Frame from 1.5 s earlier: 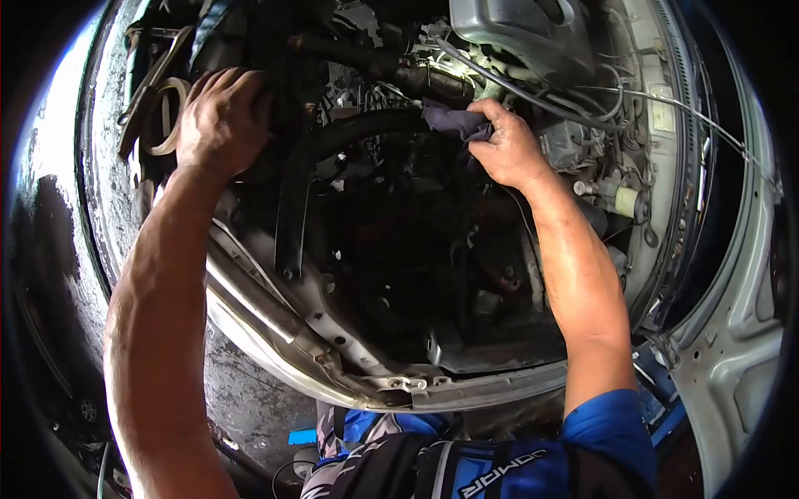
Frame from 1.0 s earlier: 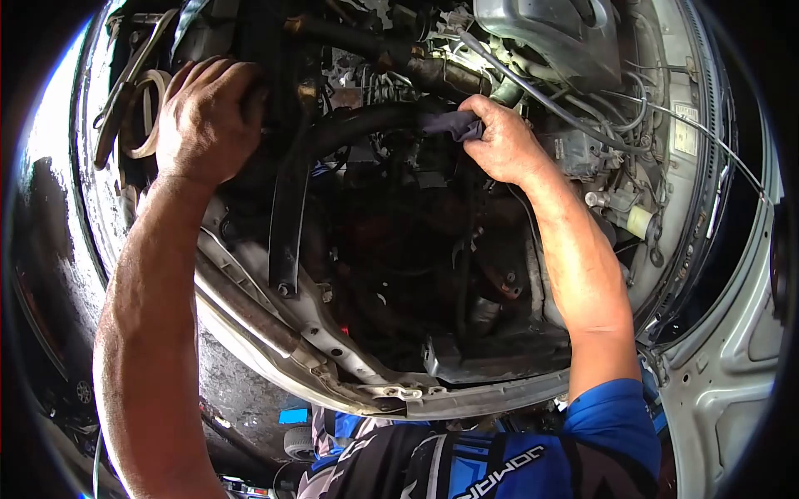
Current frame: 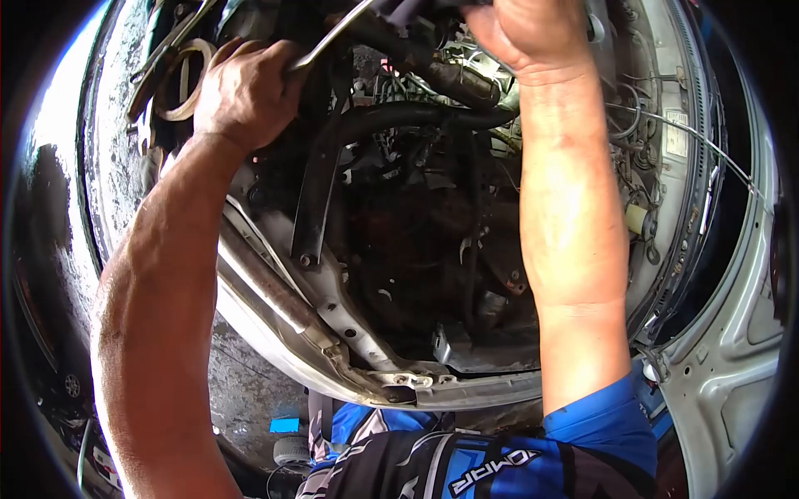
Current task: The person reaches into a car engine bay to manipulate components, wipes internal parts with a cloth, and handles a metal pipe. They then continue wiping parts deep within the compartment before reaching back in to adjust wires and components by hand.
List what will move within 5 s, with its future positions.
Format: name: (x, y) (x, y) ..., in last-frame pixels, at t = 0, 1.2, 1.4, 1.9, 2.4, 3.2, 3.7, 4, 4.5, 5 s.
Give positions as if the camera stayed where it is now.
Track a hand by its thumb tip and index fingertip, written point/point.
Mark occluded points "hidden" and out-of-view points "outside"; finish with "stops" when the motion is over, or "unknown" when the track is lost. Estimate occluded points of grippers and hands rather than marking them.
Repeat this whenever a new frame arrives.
dark purple cloth: (418, 10) (451, 127) (447, 138) (459, 227) (468, 222) (454, 251) (449, 247) (446, 244) hidden hidden
left hand: (306, 67)/(297, 44) (321, 88)/(284, 73) (319, 90)/(288, 69) (316, 87)/(284, 68) (317, 87)/(287, 65) (313, 89)/(282, 69) (316, 77)/(295, 47) (313, 75)/(293, 49) (311, 72)/(288, 55) (307, 72)/(292, 51)
right hand: outside (470, 132)/(451, 121) (473, 135)/(453, 123) (476, 213)/(474, 211) (460, 238)/(475, 231) (450, 254)/(457, 244) (441, 250)/(454, 244) (446, 249)/(455, 229) (445, 243)/(456, 237) (440, 252)/(445, 244)

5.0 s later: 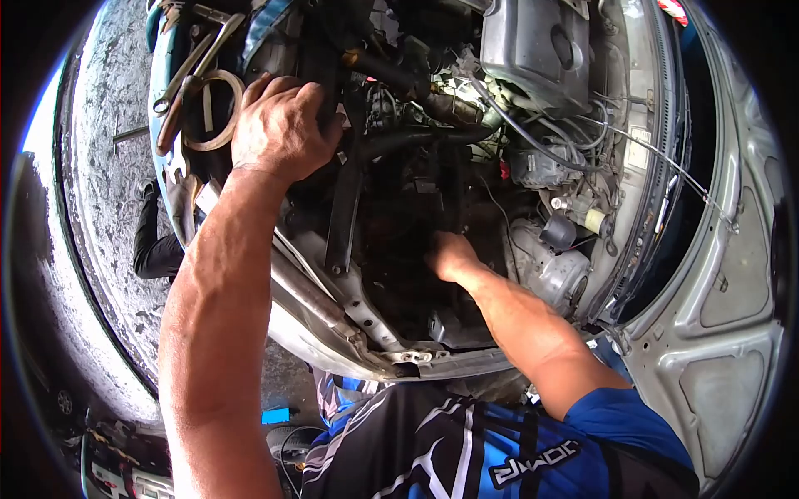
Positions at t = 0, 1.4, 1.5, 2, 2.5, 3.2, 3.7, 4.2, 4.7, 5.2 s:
right hand: (430, 251)/(433, 244) (469, 239)/(480, 236) (468, 238)/(477, 236) (469, 234)/(475, 234) (469, 236)/(474, 237) (467, 239)/(471, 241) stops

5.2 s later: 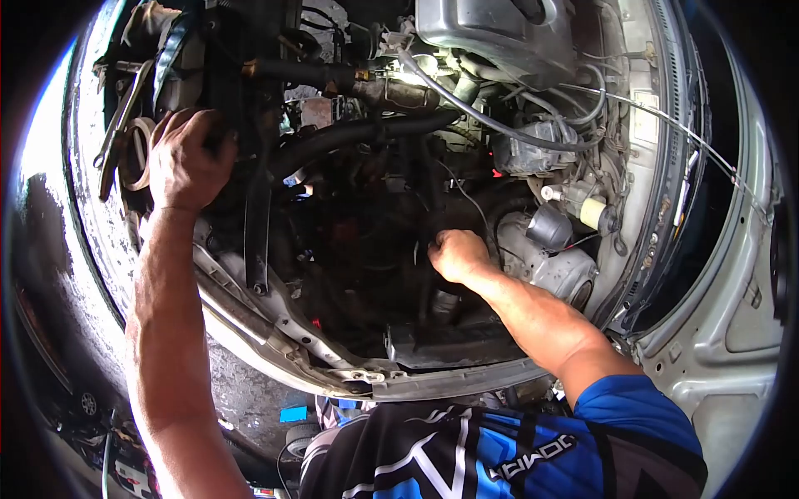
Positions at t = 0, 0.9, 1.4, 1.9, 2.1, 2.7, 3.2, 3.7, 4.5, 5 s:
metal-headed hammer: hidden hidden hidden hidden hidden (480, 298) (456, 266) hidden hidden hidden
left hand: (228, 130)/(220, 111) (223, 123)/(212, 105) (401, 273)/(400, 267) (483, 297)/(484, 274) (479, 310)/(488, 290) (440, 352)/(464, 344) (400, 347)/(431, 336) (397, 209)/(401, 194) (389, 174)/(381, 153) (394, 170)/(383, 156)

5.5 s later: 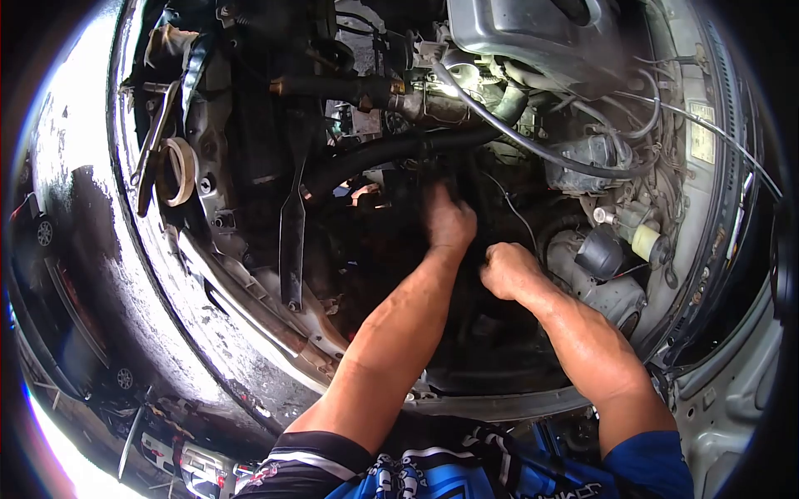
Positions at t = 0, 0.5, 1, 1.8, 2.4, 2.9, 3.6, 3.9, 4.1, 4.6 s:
left hand: (458, 198)/(446, 177) (472, 214)/(466, 189) (468, 213)/(459, 191) (444, 187)/(425, 172) (432, 187)/(417, 175) (441, 174)/(421, 162) (434, 179)/(422, 167) (430, 180)/(409, 163) (430, 180)/(405, 164) (443, 199)/(420, 180)

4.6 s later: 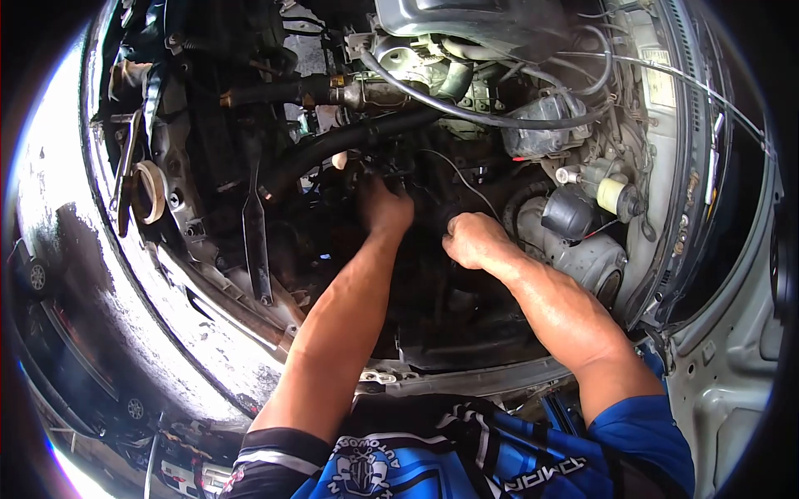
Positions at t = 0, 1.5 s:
left hand: (401, 182)/(378, 167) (461, 210)/(446, 210)

